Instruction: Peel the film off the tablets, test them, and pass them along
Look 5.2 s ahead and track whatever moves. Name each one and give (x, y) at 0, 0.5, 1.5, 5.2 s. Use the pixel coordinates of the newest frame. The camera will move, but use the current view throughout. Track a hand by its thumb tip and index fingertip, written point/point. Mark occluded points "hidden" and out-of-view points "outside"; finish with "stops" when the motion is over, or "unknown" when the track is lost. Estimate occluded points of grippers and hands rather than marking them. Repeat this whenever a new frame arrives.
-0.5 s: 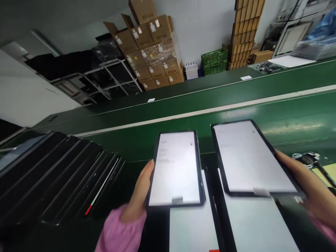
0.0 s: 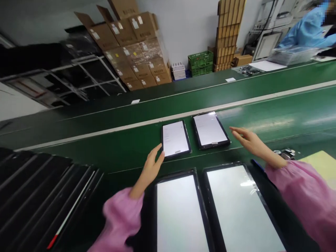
clear protective film: (243, 209) (243, 209) (227, 150) (238, 220)
clear protective film: (180, 213) (180, 213) (180, 213) (167, 235)
left hand: (165, 150)/(163, 147) outside/(146, 243) (207, 147)/(208, 149) (127, 216)/(132, 226)
right hand: (226, 132)/(225, 134) outside outside outside

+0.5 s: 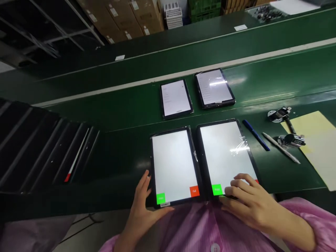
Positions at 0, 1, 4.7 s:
clear protective film: (227, 157) (221, 103) (222, 160)
clear protective film: (174, 167) (174, 167) (163, 173)
left hand: (168, 203)/(145, 177) (202, 103)/(202, 104) (122, 155)/(128, 161)
right hand: (226, 197)/(221, 199) (312, 160)/(304, 163) (171, 237)/(167, 235)

